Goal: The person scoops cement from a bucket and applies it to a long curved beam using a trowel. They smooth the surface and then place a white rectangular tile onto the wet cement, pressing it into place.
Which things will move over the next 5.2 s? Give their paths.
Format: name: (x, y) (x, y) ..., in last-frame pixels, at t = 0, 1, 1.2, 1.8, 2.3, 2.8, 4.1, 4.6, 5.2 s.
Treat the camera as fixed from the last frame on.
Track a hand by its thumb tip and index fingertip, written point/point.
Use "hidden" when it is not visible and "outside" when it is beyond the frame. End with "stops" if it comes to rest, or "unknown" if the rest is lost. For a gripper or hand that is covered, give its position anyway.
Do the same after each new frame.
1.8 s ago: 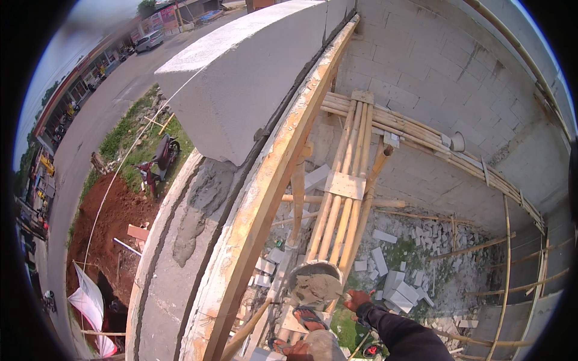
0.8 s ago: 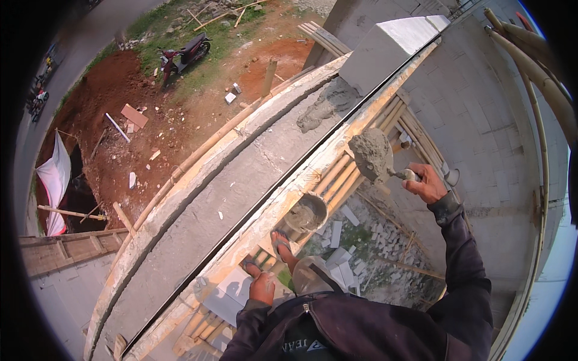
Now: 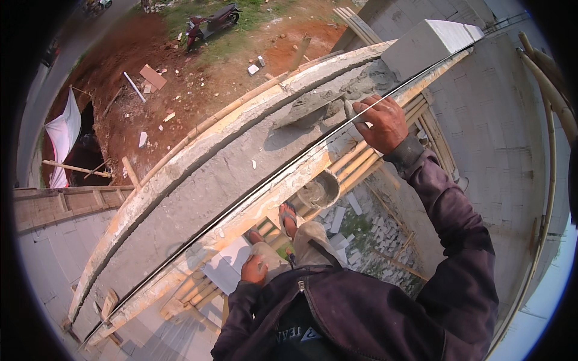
steel trowel with rounded blade: (318, 109) (320, 134) (355, 109) (369, 82) (384, 83) (391, 168) (311, 193) (349, 200) (363, 120)
left hand: (266, 265)/(264, 258) (179, 247)/(176, 240) (179, 247)/(176, 239) (180, 246)/(177, 234) (181, 245)/(177, 235) (167, 241)/(155, 230) unknown
right hand: (359, 122)/(354, 107) (369, 147)/(366, 131) (396, 133)/(396, 120) (408, 99)/(404, 91) (416, 105)/(414, 96) (381, 198)/(386, 197) (320, 202)/(323, 199) (360, 216)/(362, 214) (397, 160)/(408, 153)

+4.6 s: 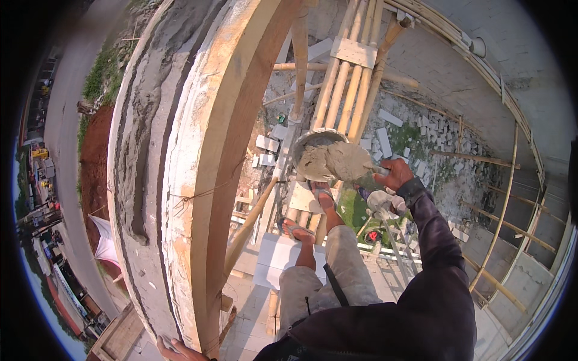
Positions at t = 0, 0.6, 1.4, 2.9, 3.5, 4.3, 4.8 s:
steel trowel with rounded blade: (352, 162) (145, 179) (147, 283) (314, 157) (313, 169) (297, 206) (149, 310)
left hand: (169, 336)/(158, 334) (187, 344)/(169, 342) (196, 356)/(183, 355) unknown
right hand: (376, 176)/(380, 169) (229, 234)/(248, 185) (177, 287)/(152, 287) (319, 168)/(321, 165) (323, 180)/(327, 177) (352, 246)/(366, 231) (174, 320)/(160, 315)

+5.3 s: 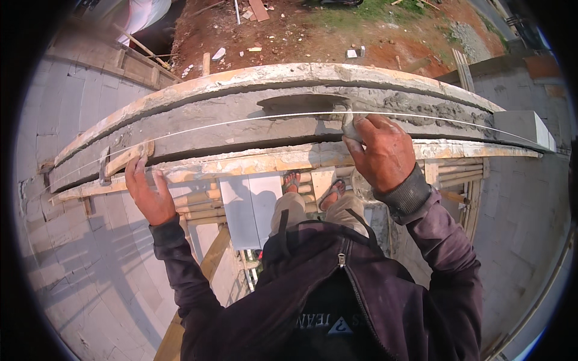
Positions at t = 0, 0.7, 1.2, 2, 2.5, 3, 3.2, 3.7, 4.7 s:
steel trowel with rounded blade: (312, 104) (285, 107) (304, 116) (405, 112) (401, 197) (352, 177) (354, 178) (371, 186) (447, 119)
left hand: (157, 174)/(146, 158) (129, 165)/(131, 140) (129, 150)/(125, 126) (156, 128)/(149, 109) (132, 116)/(115, 118) (185, 67)/(162, 58) (185, 64)/(163, 54) (164, 76)/(146, 67) (142, 133)/(125, 130)
right hand: (352, 144)/(357, 123) (331, 144)/(337, 129) (356, 149)/(361, 131) (423, 153)/(432, 144) (394, 214)/(395, 218) (357, 186)/(356, 185) (357, 188)/(358, 188) (375, 200)/(377, 201) (458, 161)/(467, 164)

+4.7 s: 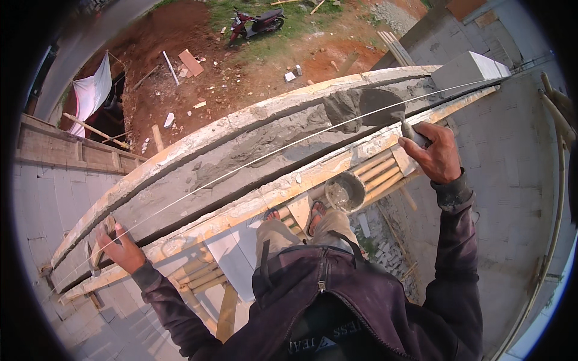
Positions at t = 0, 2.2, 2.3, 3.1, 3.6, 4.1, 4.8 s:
steel trowel with rounded blade: (377, 108) (411, 95) (408, 96) (395, 190) (374, 209) (360, 202) (341, 197)
left hand: (116, 225)/(101, 225) (116, 230)/(104, 230) (116, 229)/(104, 230) (298, 255)/(302, 249) (461, 196)/(465, 187) (353, 215)/(351, 206) (253, 256)/(250, 255)
right hand: (405, 143)/(416, 141) (443, 126)/(443, 123) (440, 123)/(441, 121) (396, 232)/(401, 227) (371, 225)/(375, 228) (358, 211)/(358, 214) (337, 202)/(338, 207)

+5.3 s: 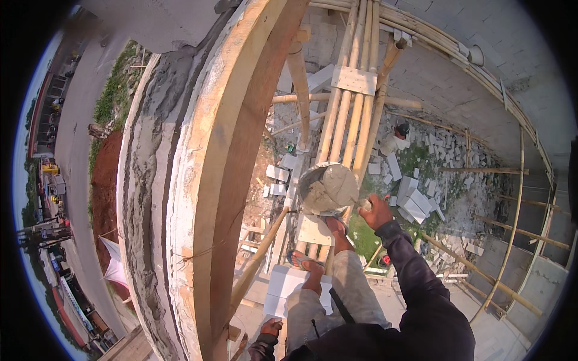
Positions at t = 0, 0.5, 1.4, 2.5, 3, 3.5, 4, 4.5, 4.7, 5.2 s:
steel trowel with rounded blade: (342, 187) (253, 48) (329, 43) (333, 191) (364, 170) (185, 19) (242, 24) hidden outside (201, 27)
left hand: (281, 323)/(280, 319) (306, 298)/(306, 296) (313, 302)/(311, 301) (289, 358)/(289, 357) (297, 327)/(296, 324) (319, 313)/(317, 312) (326, 313)/(322, 312) (329, 310)/(325, 310) (326, 305)/(330, 306) (327, 311)/(326, 313)
right hand: (360, 209)/(368, 202) (335, 38)/(349, 40) (398, 37)/(394, 44) (336, 212)/(343, 208) (393, 204)/(397, 187) outside/(261, 0) outside/(332, 3) unknown

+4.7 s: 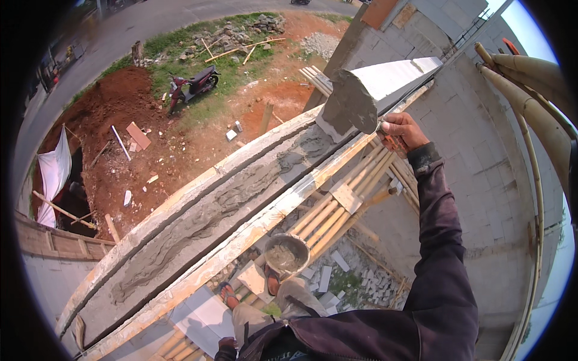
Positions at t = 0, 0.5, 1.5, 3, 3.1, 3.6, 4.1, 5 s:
steel trowel with rounded blade: (358, 104) (338, 131) (370, 126) (291, 255) (284, 258) hidden hidden hidden
white rectangular block: (210, 310) (210, 310) (210, 310) (210, 310) (210, 310) (210, 310) (210, 310) (229, 319)
left hand: (236, 337)/(238, 340) (234, 343)/(232, 344) (237, 337)/(234, 337) outside outside (239, 346)/(240, 345) (267, 334)/(271, 335) (264, 349)/(276, 350)
right hand: (382, 123)/(382, 132) (362, 139)/(365, 147) (393, 139)/(389, 144) (305, 261)/(311, 261) (298, 264)/(304, 265) (306, 247)/(307, 244) (233, 274)/(239, 269) (195, 291)/(199, 280)

